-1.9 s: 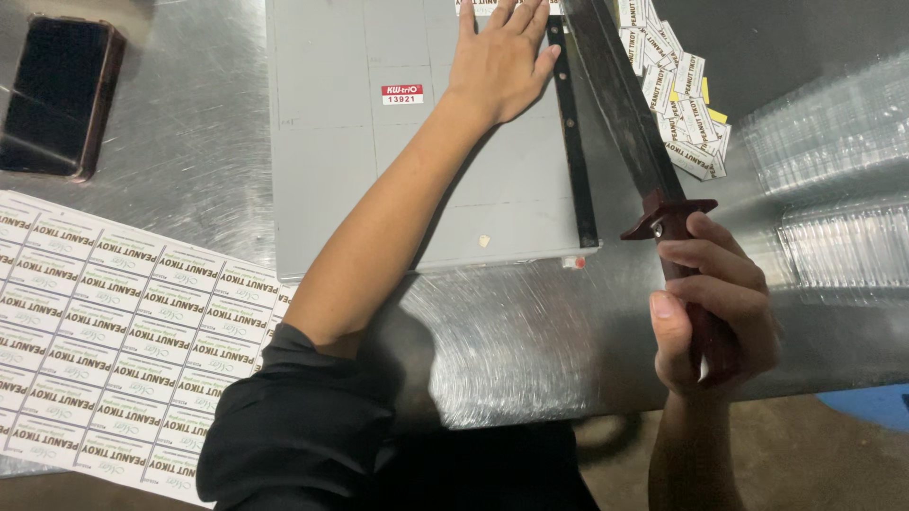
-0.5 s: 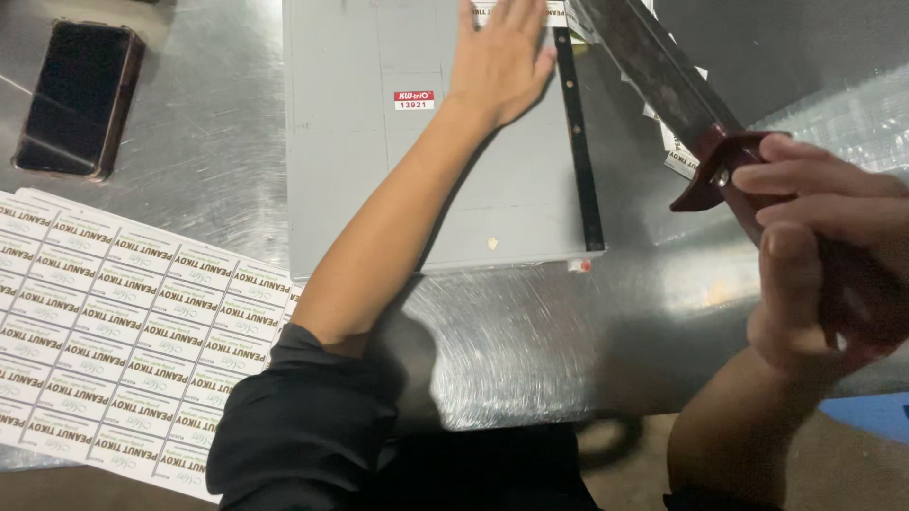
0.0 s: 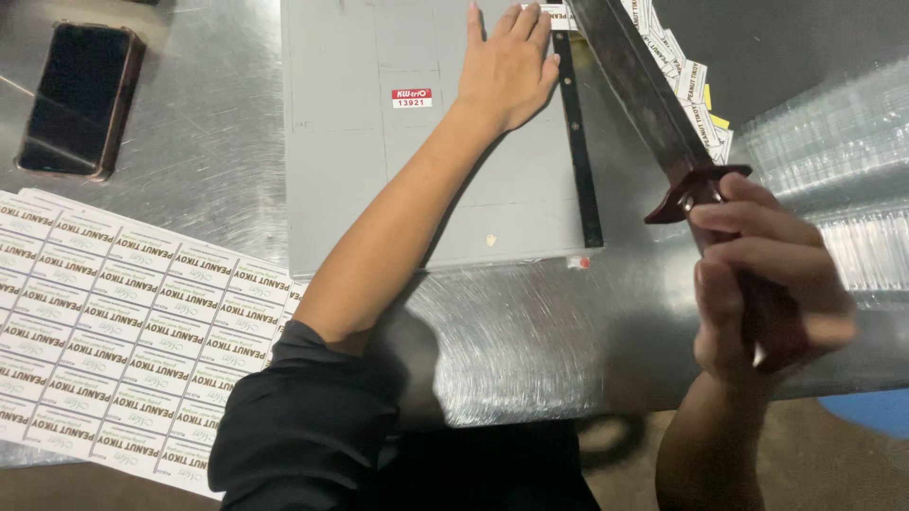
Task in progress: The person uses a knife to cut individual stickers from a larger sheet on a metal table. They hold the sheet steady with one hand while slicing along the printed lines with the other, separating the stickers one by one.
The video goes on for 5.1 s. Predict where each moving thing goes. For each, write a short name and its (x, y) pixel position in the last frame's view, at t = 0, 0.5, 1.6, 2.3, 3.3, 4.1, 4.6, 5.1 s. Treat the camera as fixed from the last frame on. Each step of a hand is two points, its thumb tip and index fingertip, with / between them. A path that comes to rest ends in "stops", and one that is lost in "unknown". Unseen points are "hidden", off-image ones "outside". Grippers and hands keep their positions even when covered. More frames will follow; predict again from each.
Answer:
paper cutter blade arm with red handle: (686, 159) (658, 184) (657, 187) (738, 122) (747, 120) stops
sheet of Peanut Tikoy stickers: (142, 343) (142, 343) (142, 343) (142, 343) (142, 343) (142, 343) (331, 188) (475, 29)
pile of cut stickers: (690, 97) (690, 97) (690, 97) (690, 97) (685, 132) (728, 43) stops
left hand: (554, 57)/(542, 11) (553, 56)/(538, 10) (553, 59)/(542, 8) (567, 72)/(555, 15) (535, 55)/(523, 34) (523, 182)/(536, 119) (404, 314)/(375, 226) (380, 194)/(371, 166)
right hand: (715, 257)/(726, 248) (673, 288)/(686, 279) (671, 295)/(684, 290) (839, 223)/(814, 168) (630, 109)/(643, 73) (803, 249)/(831, 204) (827, 346)/(850, 325) (818, 334)/(836, 320)

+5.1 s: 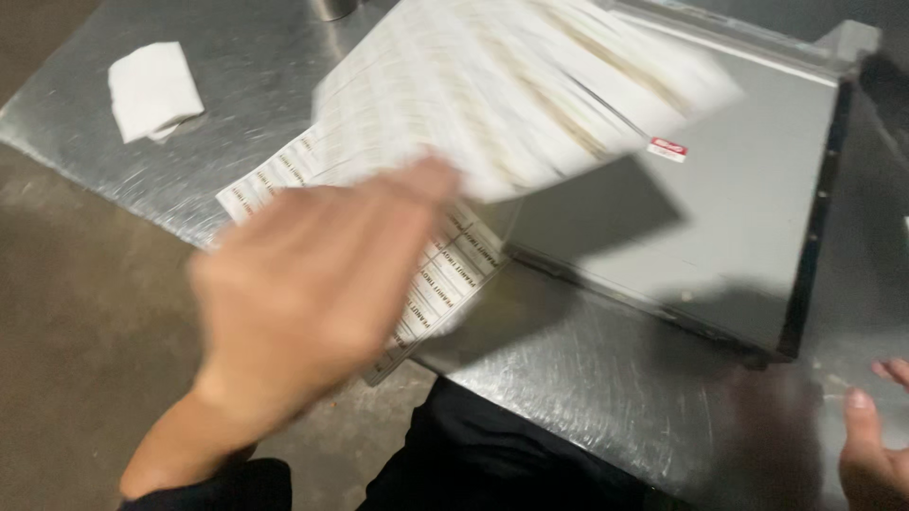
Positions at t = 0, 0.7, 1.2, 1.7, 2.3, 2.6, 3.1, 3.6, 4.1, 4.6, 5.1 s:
paper cutter blade arm with red handle: (762, 170) (762, 170) (751, 157) (750, 154) (737, 174) (718, 194) (689, 220) (672, 226) (668, 229) (658, 232) (647, 227)
sheet of Peanut Tikoy stickers: (511, 85) (495, 163) (514, 132) (519, 125) (527, 117) stops
left hand: (423, 209)/(418, 186) (525, 233)/(512, 211) (590, 73)/(584, 34) unknown
right hand: (858, 394)/(878, 381) (845, 365)/(873, 318) (801, 273)/(829, 271) (810, 266)/(812, 257) (772, 294)/(790, 282) (747, 332)/(751, 309) (680, 341)/(695, 341) (658, 345)/(670, 349) (647, 344)/(666, 353) (626, 347)/(654, 356) (627, 365)/(657, 343)

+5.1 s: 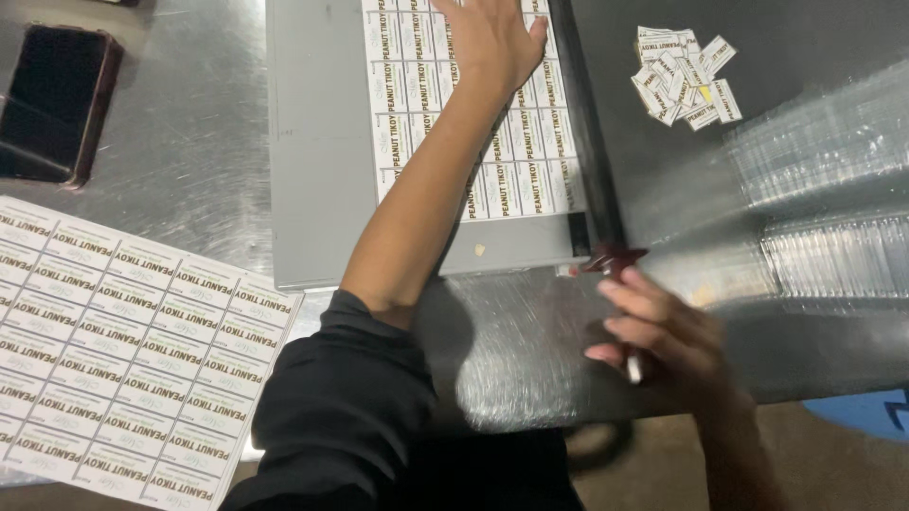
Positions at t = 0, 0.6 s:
paper cutter blade arm with red handle: (602, 210) (722, 107)
sheet of Peanut Tikoy stickers: (472, 94) (395, 95)
left hand: (538, 19)/outside (497, 56)/outside
right hand: (593, 352)/(620, 327) (761, 205)/(815, 142)

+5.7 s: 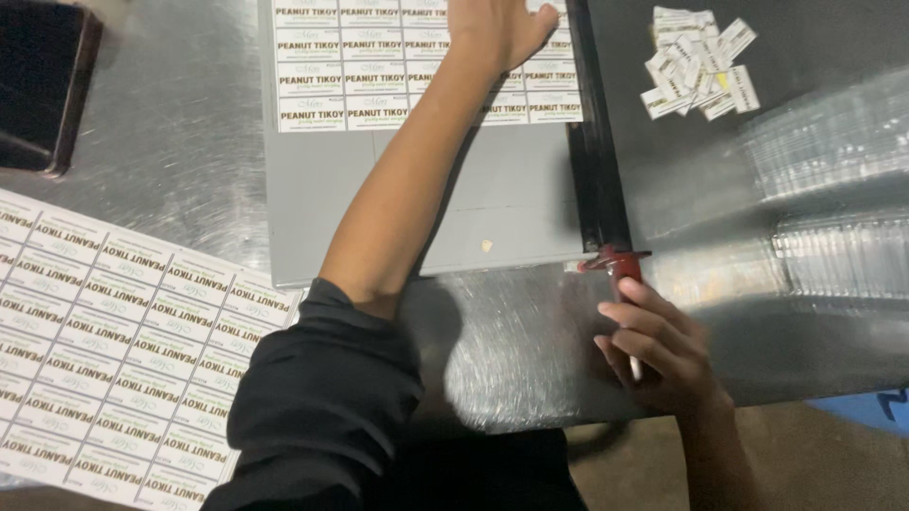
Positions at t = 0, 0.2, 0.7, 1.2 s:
paper cutter blade arm with red handle: (606, 210) (676, 179) (702, 122) (711, 115)
sheet of Peanut Tikoy stickers: (429, 31) (427, 45) (423, 130) hidden
left hand: (552, 11)/(508, 4) (546, 34)/outside (488, 51)/outside unknown
right hand: (611, 340)/(633, 339) (700, 324)/(715, 294) (801, 219)/(774, 196) (777, 232)/(789, 211)

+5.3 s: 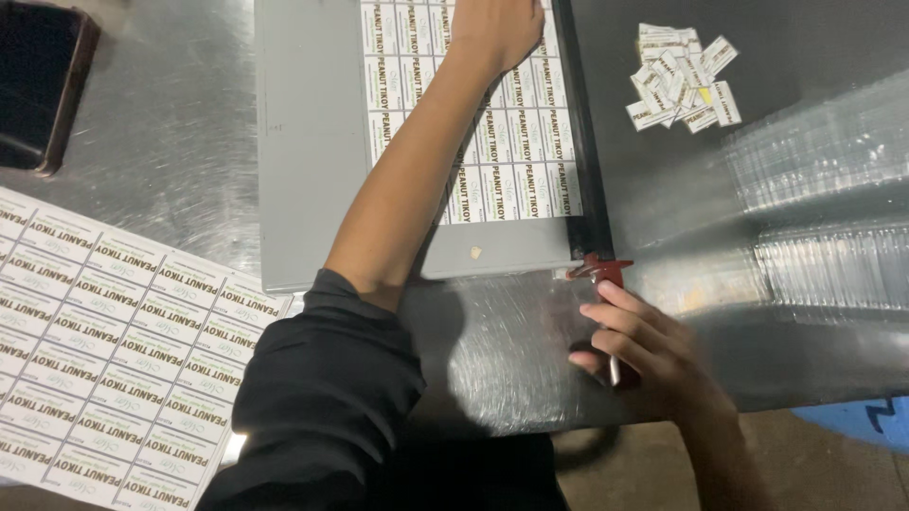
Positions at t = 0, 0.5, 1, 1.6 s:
paper cutter blade arm with red handle: (595, 216) (683, 151) (671, 152) (671, 152)
sheet of Peanut Tikoy stickers: hidden (398, 108) (374, 117) (380, 109)
thin paper trimmings: hidden (575, 89) (586, 153) (576, 192)
right hand: (579, 355)/(606, 345) (687, 236)/(735, 162) (578, 138)/(566, 135) (580, 198)/(572, 163)

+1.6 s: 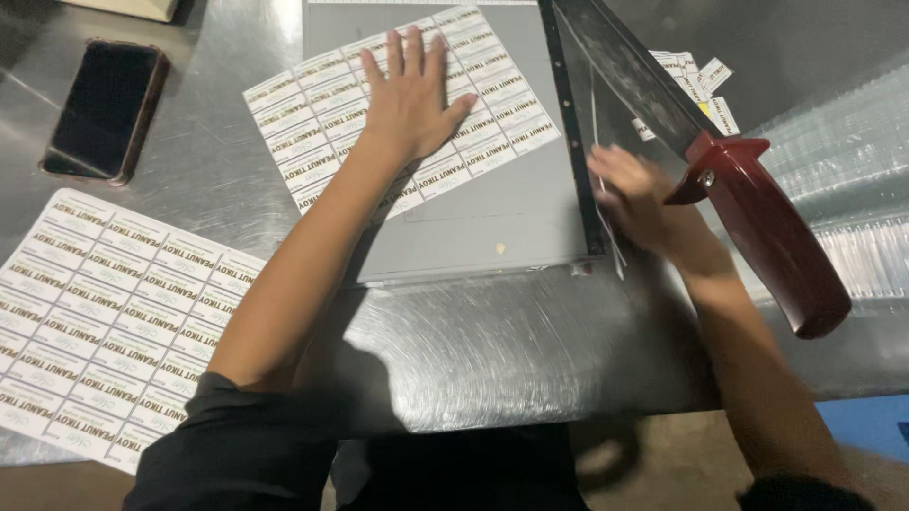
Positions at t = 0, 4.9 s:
paper cutter blade arm with red handle: (703, 149) (728, 150)
sheet of Peanut Tikoy stickers: (402, 116) (430, 56)
thin paper trimmings: (602, 192) (638, 204)
left hand: (475, 99)/(439, 37) (544, 28)/(506, 4)
right hand: (606, 198)/(597, 162) (759, 333)/(782, 308)

